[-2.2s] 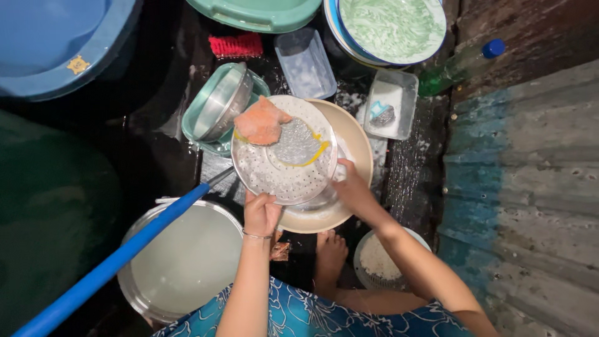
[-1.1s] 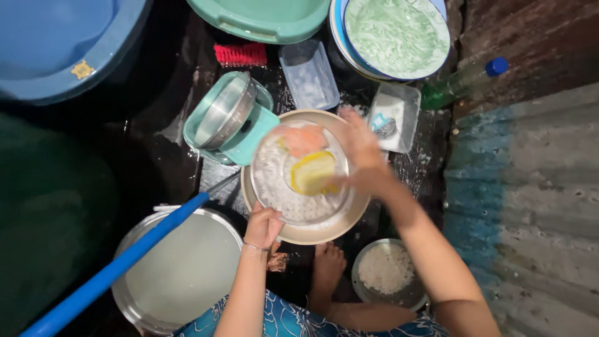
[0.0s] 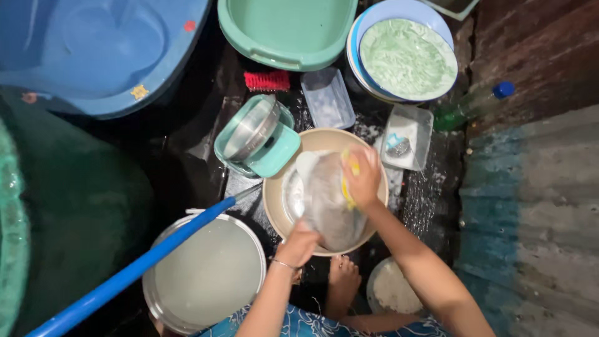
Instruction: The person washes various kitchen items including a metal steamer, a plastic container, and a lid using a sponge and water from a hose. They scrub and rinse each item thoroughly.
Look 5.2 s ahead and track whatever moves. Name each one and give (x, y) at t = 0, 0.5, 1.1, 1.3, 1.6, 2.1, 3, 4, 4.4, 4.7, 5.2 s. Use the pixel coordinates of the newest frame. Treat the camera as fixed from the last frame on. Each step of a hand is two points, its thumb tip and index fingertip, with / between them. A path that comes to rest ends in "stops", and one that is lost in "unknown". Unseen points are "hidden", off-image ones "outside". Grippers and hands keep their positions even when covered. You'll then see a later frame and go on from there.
round perforated metal steamer plate: (333, 200) (328, 192) (341, 209) (325, 183) (335, 173) (308, 220) (313, 223) (344, 184) (357, 196) stops
yellow and silver scrubbing pad: (350, 180) (372, 175) (382, 192) (361, 213) (356, 234) (337, 193) (313, 182) (370, 225) (351, 230) stops
orange sponge: hidden hidden hidden hidden hidden hidden hidden hidden (369, 205) (355, 201) (355, 201)
metal pot with two handles: (205, 272) (205, 272) (205, 272) (205, 272) (205, 272) (205, 272) (205, 272) (205, 272) (205, 272) (205, 272) (224, 256)
small plastic colander with rice: (398, 288) (398, 288) (398, 288) (398, 288) (398, 288) (398, 288) (398, 288) (398, 288) (398, 288) (412, 284) (396, 312)
left hand: (322, 234)/(326, 211) (304, 230)/(305, 200) (306, 199)/(303, 188) (290, 199)/(280, 187) (315, 205)/(303, 199) (298, 240)/(309, 226) (304, 267)/(315, 250) (236, 242)/(228, 239) (248, 259)/(238, 255) (192, 279)/(187, 271) (174, 271)/(168, 266)
right hand: (341, 164)/(347, 154) (362, 146)/(358, 149) (366, 165)/(368, 161) (368, 184)/(373, 181) (349, 202)/(364, 194) (333, 172)/(338, 165) (308, 196)/(312, 176) (381, 187)/(378, 182) (388, 207)/(393, 191) (435, 278)/(451, 262) (304, 258)/(311, 247)

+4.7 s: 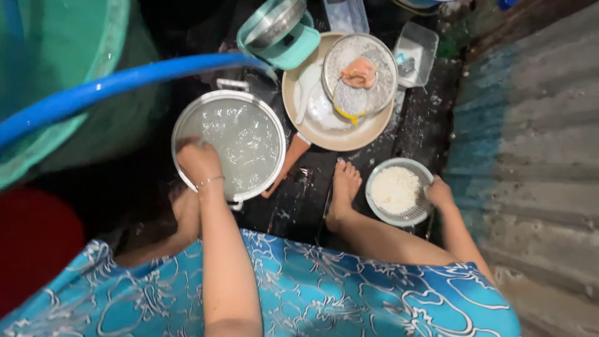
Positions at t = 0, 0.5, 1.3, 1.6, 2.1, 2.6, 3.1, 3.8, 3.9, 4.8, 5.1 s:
metal pot with two handles: (229, 146) (232, 146) (261, 180) (312, 187) (326, 192) (325, 192) (333, 192) (368, 197) (369, 198) (385, 178) (389, 201)
small plastic colander with rice: (401, 192) (388, 208) stops
left hand: (206, 145)/(201, 138) (186, 151)/(180, 147) (210, 171)/(204, 172) (262, 174)/(258, 174) (299, 178)/(295, 176) (311, 182)/(308, 179) (342, 191)/(338, 187) (359, 196)/(352, 191) (360, 196)/(355, 191) (404, 224)/(411, 222) (391, 255)/(397, 251)
right hand: (421, 188)/(438, 176) (308, 146)/(314, 139) (323, 180)/(321, 173) (366, 192)/(374, 183) (366, 204)/(368, 190) (364, 207)/(364, 194) (370, 209)/(366, 198) (407, 217)/(421, 207) (416, 215)/(421, 218) (426, 211)/(427, 210) (415, 233)/(422, 227)

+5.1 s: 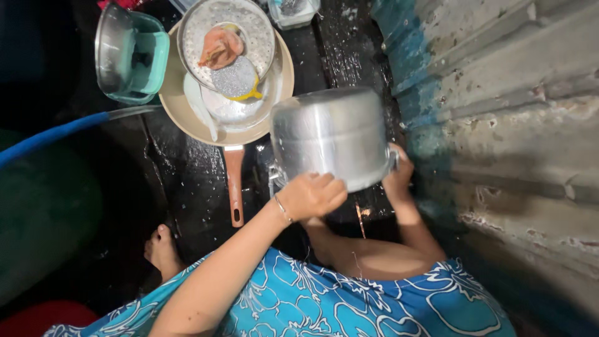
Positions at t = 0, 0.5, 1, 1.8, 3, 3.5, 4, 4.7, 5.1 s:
metal pot with two handles: (330, 139) (349, 138) (321, 95) (245, 108) (138, 197) (153, 171) (132, 178) stops
small plastic colander with rice: (333, 148) (333, 148) (333, 148) (373, 113) (351, 124) stops
blue water hose: (53, 134) (53, 134) (53, 134) (53, 134) outside outside outside outside outside
left hand: (333, 199)/(335, 193) (335, 227)/(325, 228) (307, 162)/(303, 161) (194, 135)/(182, 141) (89, 228)/(84, 228) (117, 204)/(114, 207) (148, 173)/(148, 168) (187, 140)/(192, 142) (137, 104)/(112, 88)
right hand: (382, 154)/(385, 144) (393, 155)/(405, 148) (412, 137)/(424, 111) (388, 137)/(392, 128) (42, 148)/(12, 127) (27, 163)/(29, 158) (93, 173)/(114, 173) (100, 182)/(113, 180) (167, 90)/(162, 78)

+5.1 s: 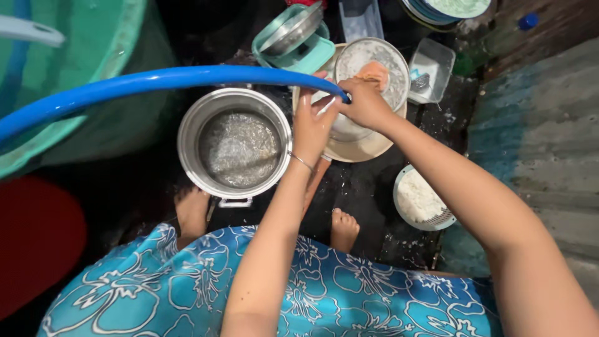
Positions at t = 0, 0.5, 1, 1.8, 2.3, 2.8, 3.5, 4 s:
metal pot with two handles: (235, 143) (235, 143) (232, 146) (291, 166) (424, 154) (468, 159) (466, 114) (308, 44)
blue water hose: (173, 78) (201, 78) (219, 76) stops
left hand: (334, 106)/(323, 85) (331, 85)/(325, 75) (280, 161)/(265, 152) (269, 183)/(256, 168) (446, 161)/(449, 141) (481, 205)/(490, 201) (427, 157)/(441, 149) (293, 92)/(276, 76)
right hand: (338, 105)/(338, 95) (336, 112)/(332, 117) (287, 113)/(299, 95) (344, 182)/(338, 189) (458, 166)/(459, 160) (471, 183)/(467, 176) (505, 153)/(506, 143) (415, 81)/(420, 62)

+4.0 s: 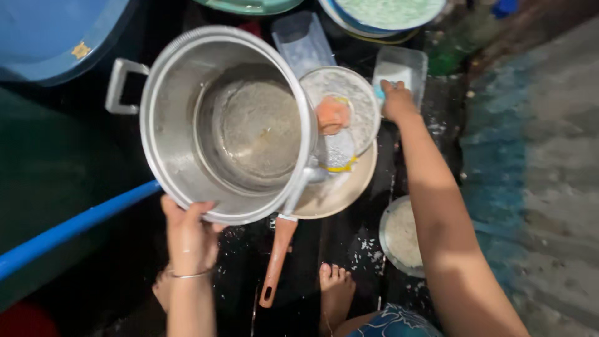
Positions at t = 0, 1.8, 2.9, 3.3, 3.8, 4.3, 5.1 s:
orange sponge: (332, 114) (225, 221) hidden hidden hidden hidden hidden
metal pot with two handles: (227, 124) (218, 229) (230, 215) (210, 242) (202, 239) (188, 205) (171, 206)
left hand: (209, 201)/(188, 185) (163, 231)/(151, 222) (190, 226)/(179, 227) (163, 224)/(154, 227) (183, 223)/(168, 231) (238, 249)/(208, 243) (220, 249)/(179, 238)
right hand: (383, 106)/(384, 83) (250, 228)/(237, 231) (187, 247)/(188, 250) (217, 277)/(217, 273) (207, 262)/(206, 254) (213, 230)/(220, 229) (211, 229)/(223, 218)

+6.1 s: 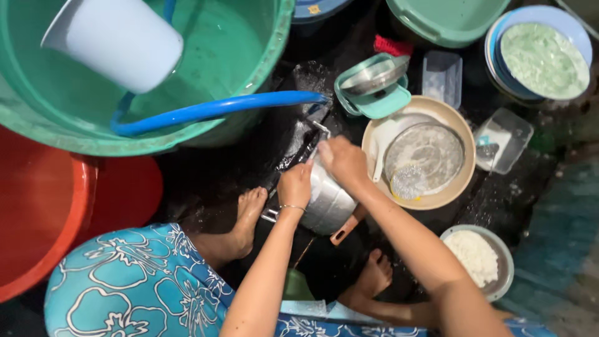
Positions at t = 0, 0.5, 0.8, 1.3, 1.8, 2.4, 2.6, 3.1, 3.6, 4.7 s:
orange sponge: (324, 150) (311, 192) (347, 132) (348, 191) (348, 140) (403, 193) (469, 171) (515, 141) stops
metal pot with two handles: (318, 185) (316, 160) (330, 183) (334, 137) (333, 160) (348, 150) (334, 150) (310, 147) (318, 139) (318, 139)
blue water hose: (211, 109) (211, 109) (211, 109) (211, 109) (211, 109) (211, 109) (211, 109) (245, 106) (230, 115) (341, 171)
left hand: (310, 162)/(308, 172) (284, 154)/(289, 160) (295, 161)/(291, 174) (281, 151)/(291, 159) (281, 163)/(292, 166) (293, 144)/(303, 148) (323, 141)/(314, 137) (338, 176)/(344, 168) (346, 163)/(347, 160) (403, 250)/(403, 251)
right hand: (321, 153)/(328, 155) (305, 205)/(301, 193) (358, 131)/(361, 120) (328, 195)/(328, 191) (342, 144)/(348, 138) (416, 153)/(397, 154) (484, 143)/(465, 147) (358, 105)/(372, 63) (358, 151)/(356, 142) (431, 238)/(432, 228)

